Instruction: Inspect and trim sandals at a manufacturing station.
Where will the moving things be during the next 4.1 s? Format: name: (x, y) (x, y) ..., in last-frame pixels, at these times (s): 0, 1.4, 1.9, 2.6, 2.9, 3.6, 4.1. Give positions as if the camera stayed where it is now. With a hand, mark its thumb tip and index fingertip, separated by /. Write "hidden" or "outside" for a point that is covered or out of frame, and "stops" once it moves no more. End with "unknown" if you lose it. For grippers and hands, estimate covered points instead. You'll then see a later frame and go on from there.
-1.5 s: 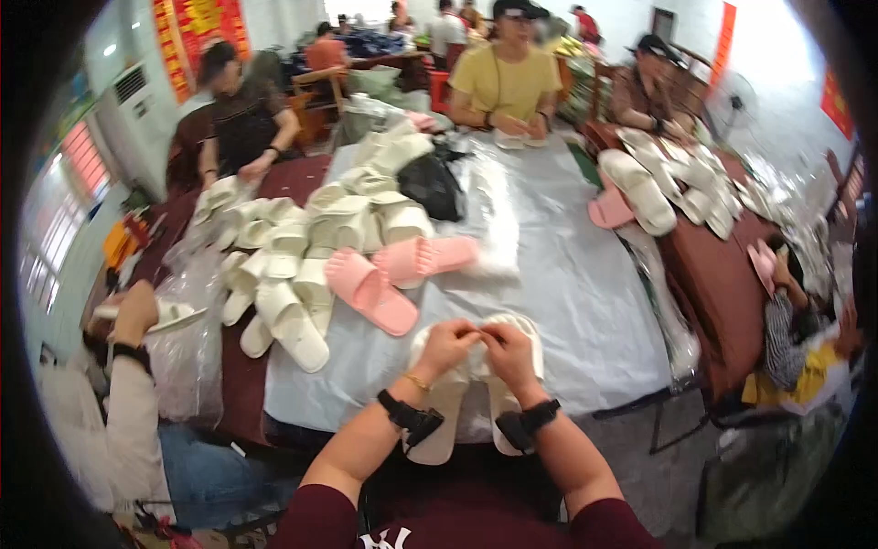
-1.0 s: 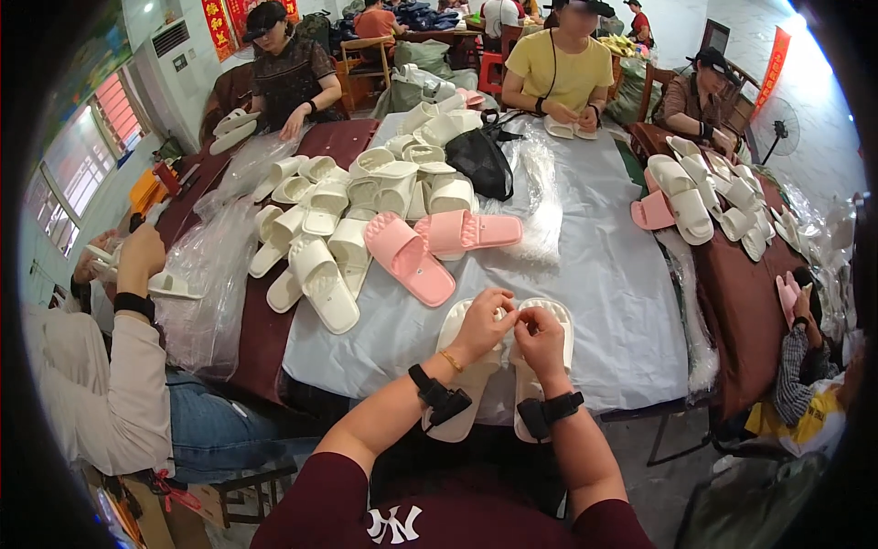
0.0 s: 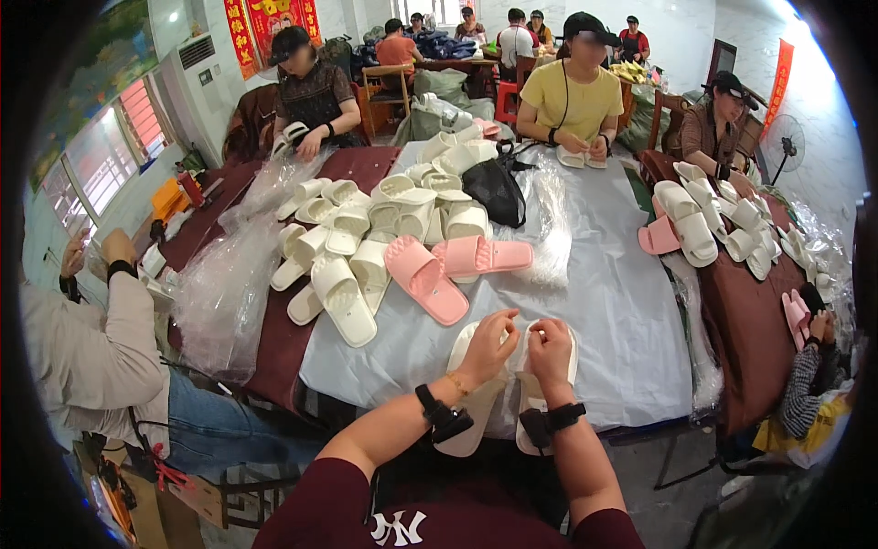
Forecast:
white slide sandal: (471, 391) (394, 275) (327, 246) stops
white slide sandal: (546, 387) (442, 314) (384, 265) stops
left hand: (516, 336)/(511, 333) (421, 282)/(410, 281) (381, 304)/(378, 288) (434, 367)/(433, 351) (442, 381)/(444, 365) (454, 391)/(457, 376) (418, 383)/(419, 371)
right hand: (537, 332)/(535, 329) (580, 355)/(573, 359) (521, 376)/(514, 371) (330, 519)/(322, 530) (351, 521)/(331, 530) (373, 513)/(366, 510) (676, 273)/(675, 277)

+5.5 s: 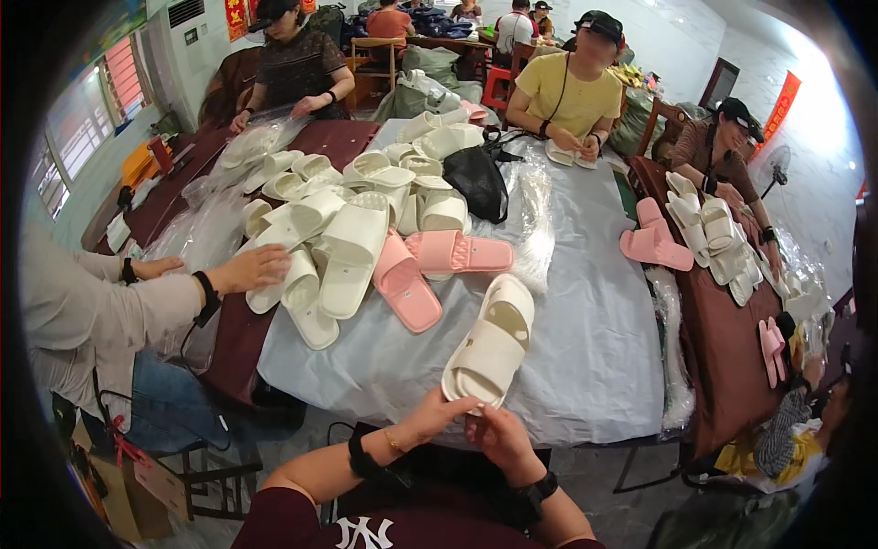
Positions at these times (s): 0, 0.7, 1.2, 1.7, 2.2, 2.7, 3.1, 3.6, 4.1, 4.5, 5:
white slide sandal: (490, 343) (453, 427) (475, 390) (456, 390) stops
white slide sandal: (480, 360) (590, 386) (538, 389) (517, 381) (517, 388) stops
thin clear plastic tie: hidden hidden hidden hidden hidden (554, 286) (553, 316) (579, 413) (528, 377) (528, 362) (471, 419)
left hand: (474, 400)/(480, 388) (430, 426)/(428, 416) (476, 317)/(469, 306) (486, 374)/(473, 328) (503, 385)/(513, 335) (506, 383)/(516, 337) (508, 382)/(516, 338) (520, 382)/(524, 339) (524, 388)/(527, 389) (494, 364)/(500, 379) (461, 380)/(470, 386)
right hand: (491, 405)/(478, 406) (564, 400)/(573, 387) (553, 380)/(567, 356) (553, 368)/(553, 348) (555, 294)/(559, 286) (554, 287)/(555, 285) (555, 319)/(556, 318) (584, 422)/(582, 424) (536, 377)/(529, 373) (562, 354)/(556, 351) (476, 439)/(476, 446)

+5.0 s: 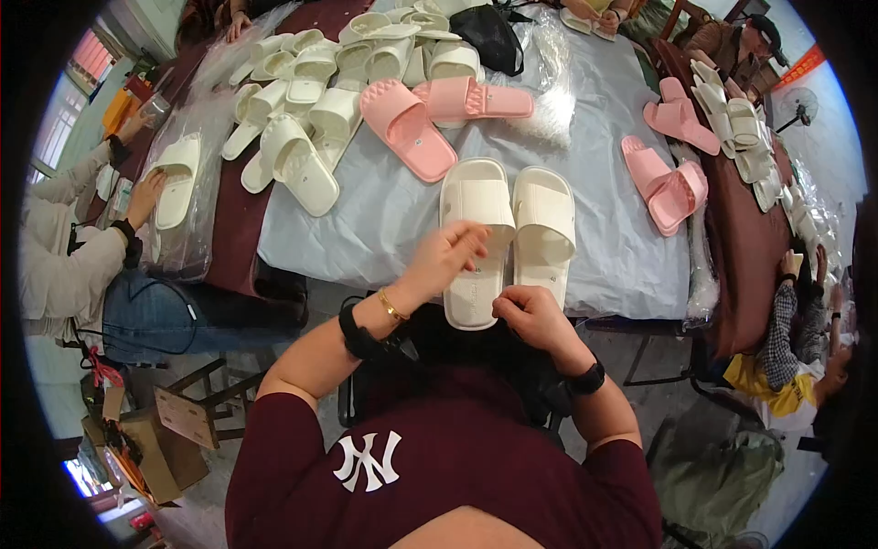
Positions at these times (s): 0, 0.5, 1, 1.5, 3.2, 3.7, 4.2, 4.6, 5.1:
thin clear plastic tie: (491, 279) (472, 204) (475, 207) (500, 209) (539, 194) (511, 172) (500, 176) (506, 169) (513, 168)
left hand: (478, 230)/(488, 239) (464, 170)/(455, 169) (474, 181)/(464, 183) (458, 115)/(459, 131) (524, 170)/(523, 171) (509, 172)/(514, 175) (488, 166)/(491, 169) (497, 163)/(500, 164) (504, 165)/(508, 167)
right hand: (497, 303)/(496, 312) (476, 234)/(480, 243) (474, 233)/(478, 240) (542, 293)/(544, 297) (554, 237)/(556, 221) (510, 181)/(510, 167) (512, 182)/(510, 179) (516, 178)/(515, 175) (520, 176)/(520, 174)

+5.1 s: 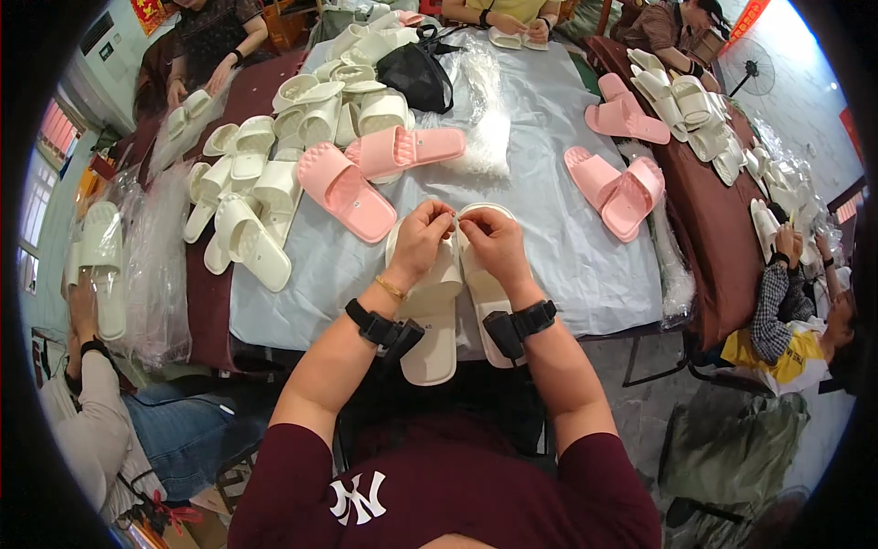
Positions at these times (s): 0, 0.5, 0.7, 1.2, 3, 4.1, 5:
white slide sandal: (427, 302) (427, 302) (427, 302) (427, 302) (427, 302) (387, 285) (225, 185)
white slide sandal: (494, 285) (494, 285) (494, 285) (494, 285) (494, 285) (451, 307) (285, 149)
left hand: (446, 216)/(451, 216) (444, 221)/(448, 221) (445, 223)/(448, 222) (452, 219)/(455, 217) (441, 228)/(440, 228) (430, 287)/(414, 298) (283, 243)/(282, 234)
right hand: (463, 224)/(464, 221) (457, 226)/(458, 222) (457, 228)/(457, 226) (463, 220)/(463, 220) (465, 235)/(468, 232) (523, 261)/(514, 261) (623, 221)/(640, 227)

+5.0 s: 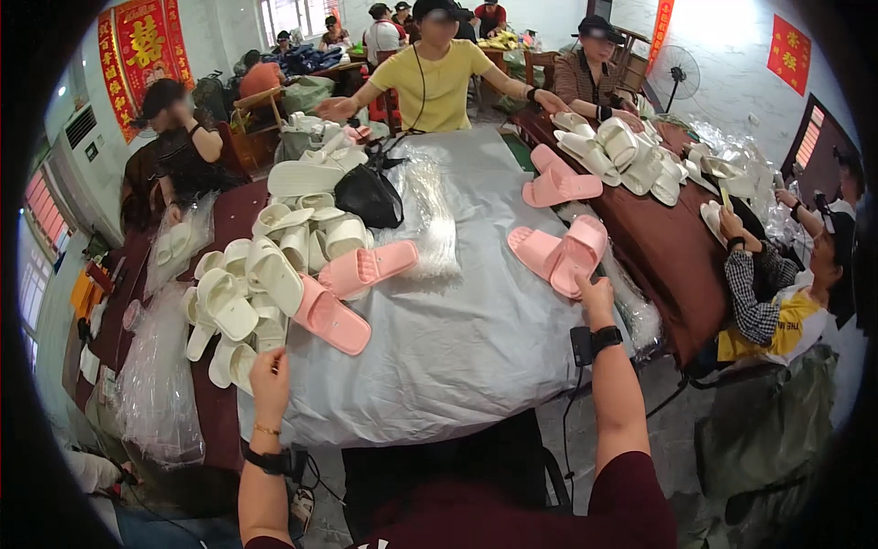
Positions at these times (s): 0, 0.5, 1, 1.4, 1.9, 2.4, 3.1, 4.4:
pink slide sandal: (540, 254) (535, 256) (385, 362) (395, 378) (399, 379) stops
pink slide sandal: (579, 255) (577, 247) (455, 348) (456, 356) stops
thin clear plastic tie: hidden hidden hidden hidden hidden (444, 280) (478, 401) (401, 363)
left hand: (280, 357)/(278, 349) (332, 381)/(332, 373) (404, 377)/(381, 353) (388, 381)/(369, 357) (394, 388)/(375, 363) (382, 380)/(365, 355) (463, 411)/(467, 391) (368, 346)/(364, 337)
right hand: (580, 276)/(599, 275) (565, 274)/(567, 272) (480, 383)/(471, 370) (492, 387)/(495, 361) (477, 305)/(475, 292) (445, 291)/(443, 282) (490, 409)/(486, 406) (429, 386)/(438, 391)

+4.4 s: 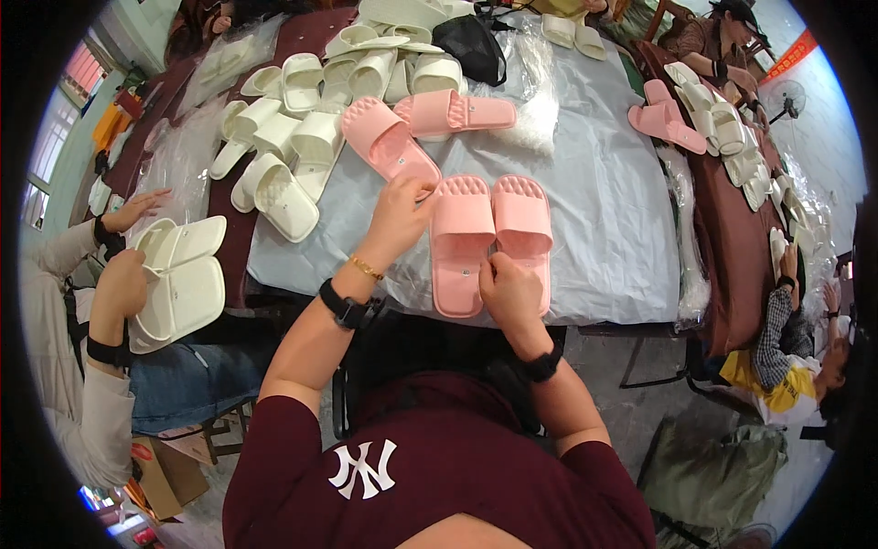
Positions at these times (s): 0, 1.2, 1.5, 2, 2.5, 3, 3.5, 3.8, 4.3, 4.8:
thin clear plastic tie: (464, 226) (477, 218) (492, 207) (483, 239) (521, 214) (519, 212) (507, 200) (518, 185) (501, 179) (502, 180)
left hand: (433, 196)/(431, 185) (471, 189)/(464, 195) (468, 149)/(465, 153) (504, 188)/(498, 189) (526, 196)/(519, 199) (530, 191)/(525, 194) (498, 166)/(498, 167) (505, 174)/(503, 176) (493, 174)/(495, 178) (497, 178)/(502, 175)
right hand: (485, 263)/(491, 271) (475, 253)/(482, 259) (513, 268)/(515, 268) (457, 307)/(458, 306) (511, 262)/(511, 256) (506, 258)/(505, 249) (521, 258)/(518, 245) (534, 207)/(535, 189) (512, 186)/(509, 179) (513, 189)/(510, 185)

